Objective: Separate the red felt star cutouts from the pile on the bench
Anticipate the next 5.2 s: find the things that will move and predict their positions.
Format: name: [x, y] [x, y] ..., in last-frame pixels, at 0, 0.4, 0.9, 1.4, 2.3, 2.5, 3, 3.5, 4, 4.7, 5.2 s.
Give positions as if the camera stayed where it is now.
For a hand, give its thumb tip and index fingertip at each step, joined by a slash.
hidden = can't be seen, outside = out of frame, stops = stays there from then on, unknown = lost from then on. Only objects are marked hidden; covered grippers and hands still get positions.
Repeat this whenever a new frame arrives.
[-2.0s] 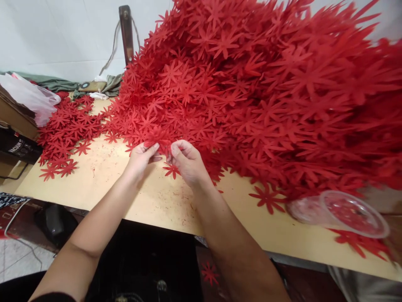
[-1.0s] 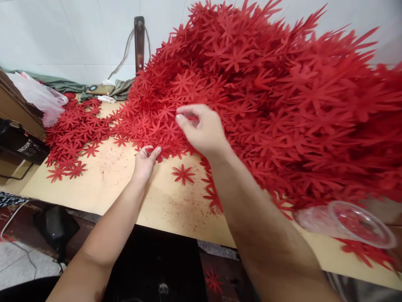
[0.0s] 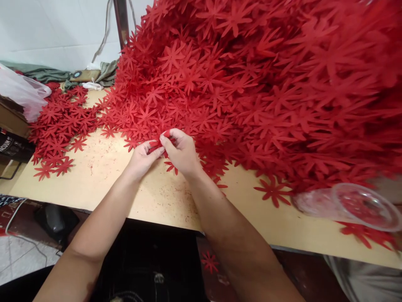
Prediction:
small stack of red felt stars: [158, 145] [156, 146] [151, 146] [149, 147] [155, 145] [153, 145] [154, 142] [131, 137] [144, 119] [161, 151] [164, 150]
red felt star cutout: hidden hidden [188, 129] [171, 59] hidden hidden hidden hidden hidden hidden hidden
left hand: [171, 148]/[166, 146] [163, 142]/[158, 144] [157, 139]/[152, 144] [155, 133]/[147, 151] [160, 141]/[154, 142] [154, 141]/[148, 140] [165, 143]/[158, 140] [145, 129]/[135, 133] [155, 108]/[148, 113] [171, 141]/[168, 151] [171, 148]/[167, 148]
right hand: [160, 136]/[161, 141] [163, 135]/[164, 135] [181, 124]/[188, 125] [161, 90]/[165, 78] [168, 133]/[174, 131] [168, 132]/[175, 132] [165, 133]/[176, 134] [174, 134]/[184, 139] [151, 112]/[154, 106] [184, 137]/[191, 138] [165, 153]/[178, 150]

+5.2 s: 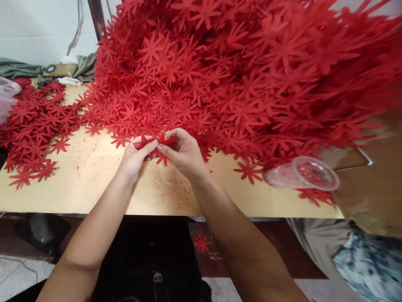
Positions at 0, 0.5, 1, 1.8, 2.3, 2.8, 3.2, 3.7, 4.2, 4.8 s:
small stack of red felt stars: [153, 143] [146, 143] [136, 142] [122, 129] [144, 136] [142, 140] [146, 142] [148, 142] [145, 139] [141, 142]
left hand: [159, 140]/[155, 141] [152, 139]/[147, 139] [144, 135]/[140, 139] [127, 118]/[124, 125] [142, 126]/[146, 142] [145, 135]/[142, 146] [147, 134]/[148, 143] [149, 144]/[149, 143] [153, 138]/[147, 137] [143, 140]/[143, 133]
right hand: [154, 145]/[165, 141] [153, 141]/[156, 143] [156, 134]/[166, 144] [134, 122]/[139, 116] [142, 127]/[145, 128] [140, 128]/[143, 123] [140, 135]/[145, 136] [163, 120]/[167, 124] [147, 129]/[150, 131] [159, 117]/[168, 127]

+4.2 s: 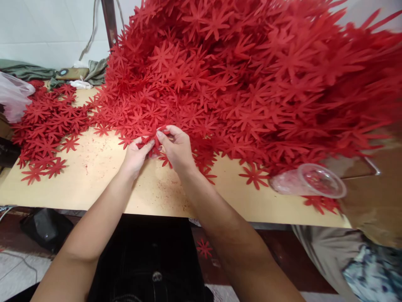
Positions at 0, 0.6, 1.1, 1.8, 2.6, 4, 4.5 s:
small stack of red felt stars: [153, 141] [149, 144] [149, 142] [157, 141] [136, 144] [137, 140] [140, 153]
left hand: [161, 140]/[155, 139] [151, 142]/[151, 135] [150, 135]/[143, 142] [163, 145]/[156, 141] [148, 135]/[142, 139] [145, 139]/[139, 130] [144, 151]/[140, 149]
right hand: [156, 131]/[158, 133] [168, 121]/[176, 130] [152, 140]/[157, 139] [155, 135]/[164, 145] [162, 135]/[166, 147] [202, 146]/[210, 145] [140, 162]/[153, 131]

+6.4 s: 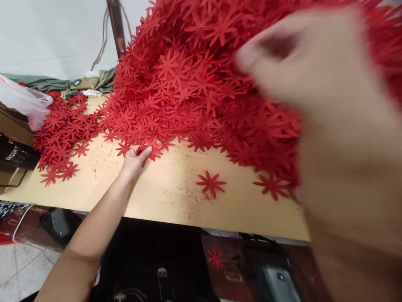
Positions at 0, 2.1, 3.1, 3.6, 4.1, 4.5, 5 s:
thin stack of red felt stars: hidden hidden hidden [138, 147] [155, 152] [153, 159] [153, 160]
right hand: [244, 56]/[235, 62] [160, 142]/[167, 147] [182, 147]/[185, 136] [166, 166]/[167, 152] [154, 153]/[156, 156] [175, 134]/[175, 138] [150, 160]/[151, 153]

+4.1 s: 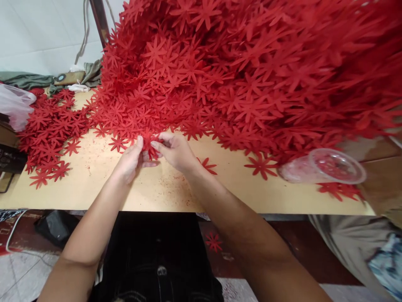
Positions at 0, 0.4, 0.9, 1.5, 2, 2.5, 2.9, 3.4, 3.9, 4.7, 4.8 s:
thin stack of red felt stars: [148, 144] [147, 151] [147, 153] [154, 145] [166, 142] [163, 144] [145, 145] [130, 152] hidden hidden hidden
red felt star cutout: hidden hidden hidden hidden hidden hidden [198, 136] [183, 132] [170, 132] [172, 135] [170, 135]
left hand: [148, 134]/[155, 144] [145, 144]/[148, 145] [150, 150]/[146, 149] [151, 146]/[148, 142] [136, 137]/[135, 135] [168, 149]/[163, 149] [157, 139]/[147, 148] [136, 128]/[128, 128] [158, 135]/[153, 129] [157, 129]/[150, 127] [173, 137]/[164, 141]
right hand: [148, 145]/[149, 148] [167, 125]/[167, 128] [144, 152]/[145, 145] [159, 143]/[159, 139] [169, 139]/[174, 141] [173, 138]/[180, 139] [192, 134]/[193, 129] [175, 131]/[180, 129] [165, 128]/[175, 140] [168, 135]/[173, 144] [168, 135]/[173, 146]

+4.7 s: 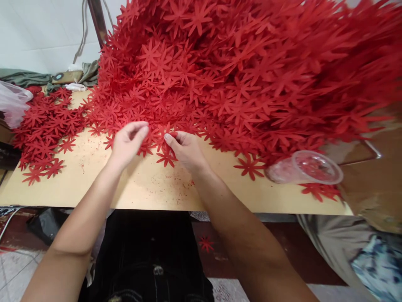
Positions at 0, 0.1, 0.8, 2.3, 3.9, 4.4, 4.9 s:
red felt star cutout: [164, 134] [162, 135] [153, 139] [153, 133] hidden hidden hidden
clump of red felt stars: hidden hidden hidden hidden [115, 120] [140, 91] [140, 91]
left hand: [150, 128]/[144, 127] [165, 137]/[157, 140] [152, 137]/[151, 136] [154, 130]/[144, 137] [110, 131]/[115, 130] [137, 142]/[133, 141] [135, 141]/[138, 140]
right hand: [160, 134]/[165, 144] [159, 135]/[166, 145] [158, 132]/[158, 124] [171, 135]/[169, 143] [127, 135]/[131, 130] [132, 95]/[134, 93] unknown

